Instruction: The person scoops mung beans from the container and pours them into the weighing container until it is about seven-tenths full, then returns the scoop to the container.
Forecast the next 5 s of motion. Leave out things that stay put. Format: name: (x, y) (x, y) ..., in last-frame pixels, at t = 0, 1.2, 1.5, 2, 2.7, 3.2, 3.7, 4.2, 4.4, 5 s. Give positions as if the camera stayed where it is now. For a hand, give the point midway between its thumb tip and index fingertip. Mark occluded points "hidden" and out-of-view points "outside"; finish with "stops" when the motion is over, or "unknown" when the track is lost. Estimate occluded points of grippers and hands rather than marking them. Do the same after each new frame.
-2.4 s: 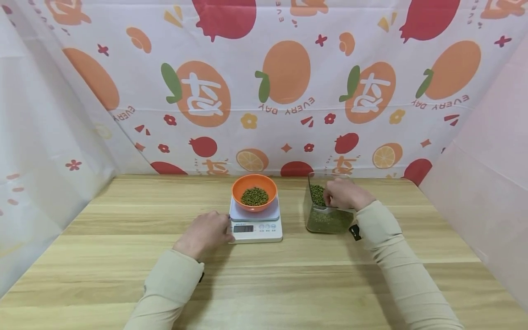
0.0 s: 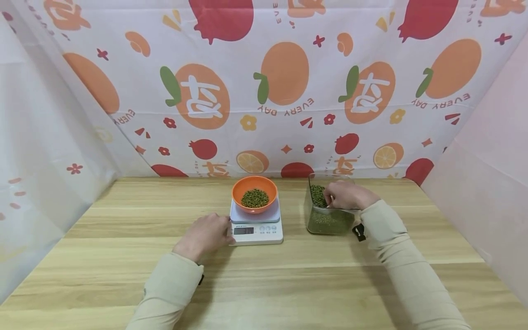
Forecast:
white plastic scoop: (320, 202) (321, 196) (323, 194) (324, 192) (328, 190) (329, 189) (330, 188) (333, 183) stops
right hand: (318, 206) (319, 202) (322, 199) (325, 197) (330, 199) (331, 200) (333, 199) stops

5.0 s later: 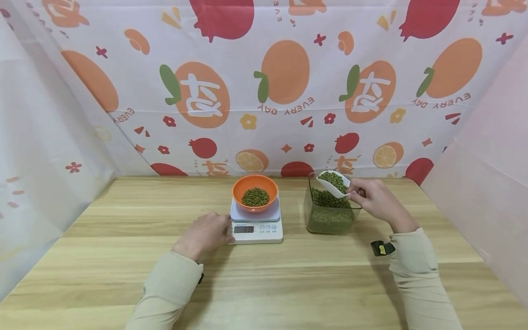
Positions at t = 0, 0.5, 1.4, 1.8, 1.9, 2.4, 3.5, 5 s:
white plastic scoop: (332, 183) (334, 181) (327, 173) (322, 172) (320, 172) (314, 171) (298, 173) (281, 179)
right hand: (335, 197) (336, 195) (328, 187) (323, 185) (322, 185) (317, 183) (302, 184) (284, 187)

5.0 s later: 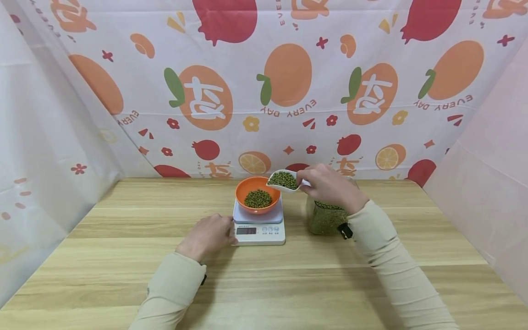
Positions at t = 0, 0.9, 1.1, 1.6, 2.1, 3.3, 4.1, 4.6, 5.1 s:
white plastic scoop: (284, 181) (282, 182) (282, 181) (284, 176) (282, 172) (277, 169) (272, 174) (271, 180) (272, 178)
right hand: (286, 188) (282, 189) (282, 187) (284, 181) (285, 174) (279, 167) (274, 174) (273, 184) (275, 180)

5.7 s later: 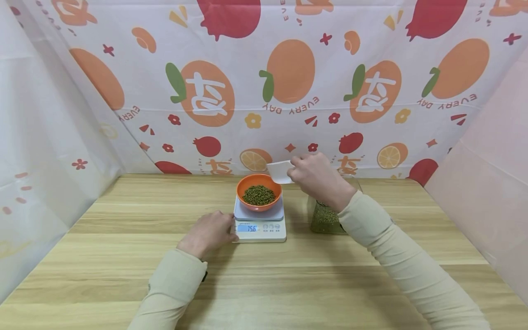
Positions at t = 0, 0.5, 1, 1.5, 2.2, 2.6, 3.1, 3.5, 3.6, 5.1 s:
white plastic scoop: (280, 172) (289, 169) (298, 165) (302, 162) (309, 166) (315, 166) (321, 166) (324, 167) (324, 168) (333, 180)
right hand: (283, 172) (293, 168) (302, 169) (303, 168) (310, 175) (316, 174) (322, 173) (326, 174) (327, 174) (335, 181)

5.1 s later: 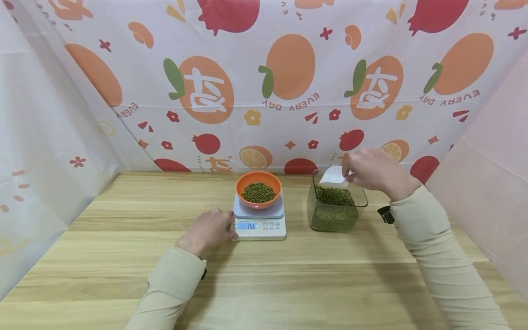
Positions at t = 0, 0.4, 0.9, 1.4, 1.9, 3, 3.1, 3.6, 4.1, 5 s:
white plastic scoop: (333, 178) (336, 182) (337, 185) (340, 191) (342, 194) (345, 204) (343, 205) (337, 205) (333, 207) (333, 208)
right hand: (335, 179) (335, 182) (335, 184) (338, 187) (340, 189) (338, 194) (337, 195) (330, 198) stops

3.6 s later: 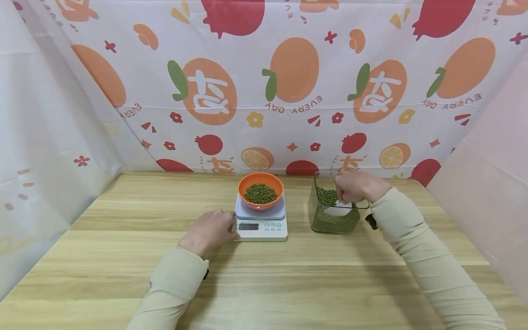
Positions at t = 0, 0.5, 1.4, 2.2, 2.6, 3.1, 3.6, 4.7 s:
white plastic scoop: (338, 208) (335, 209) (334, 210) (328, 207) (327, 205) (327, 204) (326, 203) (327, 197)

